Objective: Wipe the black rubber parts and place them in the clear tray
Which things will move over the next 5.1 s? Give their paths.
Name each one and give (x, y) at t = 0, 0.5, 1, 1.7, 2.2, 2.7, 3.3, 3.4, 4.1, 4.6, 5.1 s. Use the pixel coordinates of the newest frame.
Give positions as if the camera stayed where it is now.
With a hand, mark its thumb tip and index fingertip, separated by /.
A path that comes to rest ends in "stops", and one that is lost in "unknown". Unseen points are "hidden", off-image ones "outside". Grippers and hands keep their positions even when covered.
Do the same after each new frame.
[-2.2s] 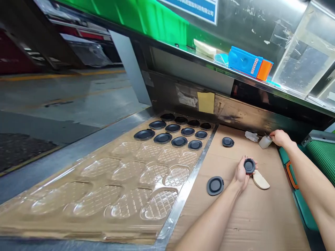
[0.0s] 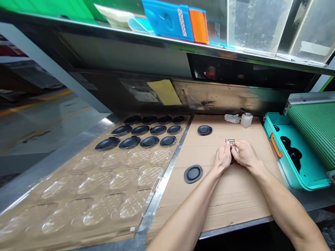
black round rubber part: (232, 154) (233, 154) (223, 145) (226, 143) (223, 143) (225, 143) (228, 144) (228, 146) (228, 146) (224, 142) (221, 139)
cream sponge pad: (244, 157) (244, 157) (244, 157) (230, 141) (229, 139) (236, 139) (229, 154) (234, 155) (233, 140) (236, 143) (237, 143)
small white cloth: hidden (233, 147) (241, 139) (256, 147) stops
left hand: (229, 140)/(233, 155) (229, 141)/(234, 155) (217, 139)/(229, 141) (220, 140)/(226, 136) (221, 139)/(229, 136) (220, 139)/(226, 138) (225, 139)/(230, 140) (225, 139)/(231, 140) (225, 140)/(228, 140) (217, 139)/(225, 135) (209, 132)/(227, 136)
right hand: (234, 146)/(233, 149) (235, 147)/(234, 150) (243, 142)/(242, 145) (229, 145)/(230, 139) (226, 146)/(225, 141) (232, 143)/(236, 133) (228, 149)/(227, 149) (231, 150)/(230, 149) (231, 143)/(232, 139) (238, 141)/(238, 138) (237, 142)/(237, 138)

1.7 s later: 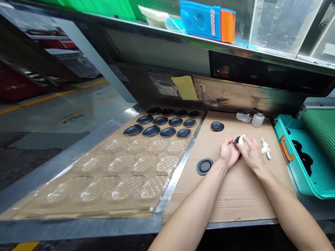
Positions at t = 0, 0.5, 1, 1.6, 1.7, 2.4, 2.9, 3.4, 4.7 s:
black round rubber part: (238, 142) (235, 141) (236, 142) (239, 143) (239, 145) (239, 145) (235, 141) (233, 137) (237, 153)
cream sponge pad: (242, 140) (240, 138) (247, 139) (240, 153) (244, 154) (244, 139) (246, 143) stops
left hand: (232, 138)/(238, 135) (233, 137)/(241, 136) (232, 137)/(238, 137) (237, 138)/(242, 139) (237, 138)/(242, 139) (236, 139)/(240, 140) (229, 137)/(237, 134) (223, 130)/(240, 135) (240, 144)/(237, 143)
right hand: (240, 144)/(242, 138) (237, 145)/(236, 139) (243, 142)/(247, 133) (240, 148)/(238, 148) (242, 149)/(240, 148) (242, 143)/(242, 139) (248, 141)/(248, 138) stops

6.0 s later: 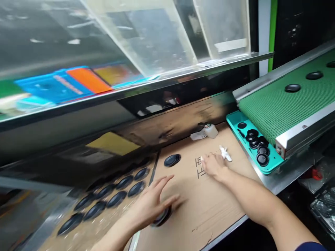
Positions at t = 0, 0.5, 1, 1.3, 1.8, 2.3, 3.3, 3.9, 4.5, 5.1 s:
black round rubber part: (293, 88) (293, 88) (225, 120) (187, 167) (194, 165) (195, 165) (198, 165) (195, 164) (194, 167) (197, 164)
cream sponge pad: (203, 162) (203, 159) (204, 157) (204, 155) (197, 157) (196, 166) (207, 150) (201, 172) (194, 163) (199, 153)
left hand: (179, 190)/(177, 174) (292, 86)/(286, 79) (229, 115)/(226, 110) (189, 161)/(187, 159) (185, 159)/(194, 155) (190, 159)/(197, 154) (189, 160)/(196, 156) (190, 159)/(196, 157) stops

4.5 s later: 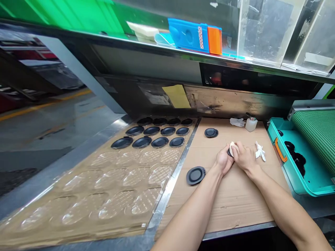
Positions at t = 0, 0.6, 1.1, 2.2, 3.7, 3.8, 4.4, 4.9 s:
black round rubber part: (230, 151) (234, 150) (225, 145) (234, 152) (238, 158) (238, 162) (240, 155) (233, 152)
cream sponge pad: (232, 148) (238, 142) (237, 149) hidden hidden hidden hidden (244, 156)
small white cloth: (260, 152) (260, 152) (260, 152) (238, 146) hidden hidden hidden hidden
left hand: (230, 143)/(237, 143) (231, 144)/(238, 144) (218, 141)/(226, 139) (230, 141)/(241, 148) (237, 142)/(242, 159) (238, 142)/(242, 160) (238, 143)/(242, 160) (230, 145)/(239, 150)
right hand: (236, 145)/(238, 143) (237, 144)/(239, 140) (241, 145)/(242, 147) (239, 147)/(237, 146) (240, 150)/(242, 156) (240, 150)/(242, 156) (241, 150)/(243, 156) (245, 146)/(243, 149)

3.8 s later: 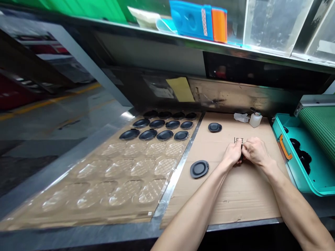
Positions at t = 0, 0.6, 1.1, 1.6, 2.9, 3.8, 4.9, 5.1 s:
black round rubber part: (241, 155) (243, 148) (237, 144) (233, 142) (242, 152) (240, 148) (239, 146) (241, 150)
small white cloth: hidden hidden hidden (250, 136) hidden (245, 144) (239, 140) (240, 142)
left hand: (241, 135)/(245, 153) (242, 135)/(245, 153) (233, 137)/(243, 143) (230, 138)/(240, 139) (241, 138)/(246, 150) (234, 136)/(246, 146) (234, 134)/(244, 143) (237, 135)/(245, 146)
right hand: (244, 143)/(245, 149) (244, 143)/(246, 149) (249, 139)/(247, 142) (251, 137)/(250, 139) (246, 145)/(246, 149) (248, 138)/(246, 141) (242, 141)/(239, 140) (243, 142)/(240, 144)

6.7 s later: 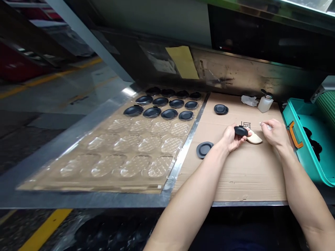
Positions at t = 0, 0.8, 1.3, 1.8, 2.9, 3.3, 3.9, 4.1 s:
black round rubber part: (241, 131) (244, 133) (249, 135) (248, 134) (250, 140) stops
small white cloth: (262, 125) (268, 122) (273, 95) (271, 100) (250, 131) stops
left hand: (237, 124)/(249, 129) (238, 121)/(251, 130) (243, 121)/(254, 132) (243, 120)/(254, 131) (249, 123)/(255, 140) stops
right hand: (263, 124)/(261, 126) (269, 122)/(267, 121) (275, 96)/(273, 97) (273, 98)/(273, 100) (253, 135)/(251, 138) stops

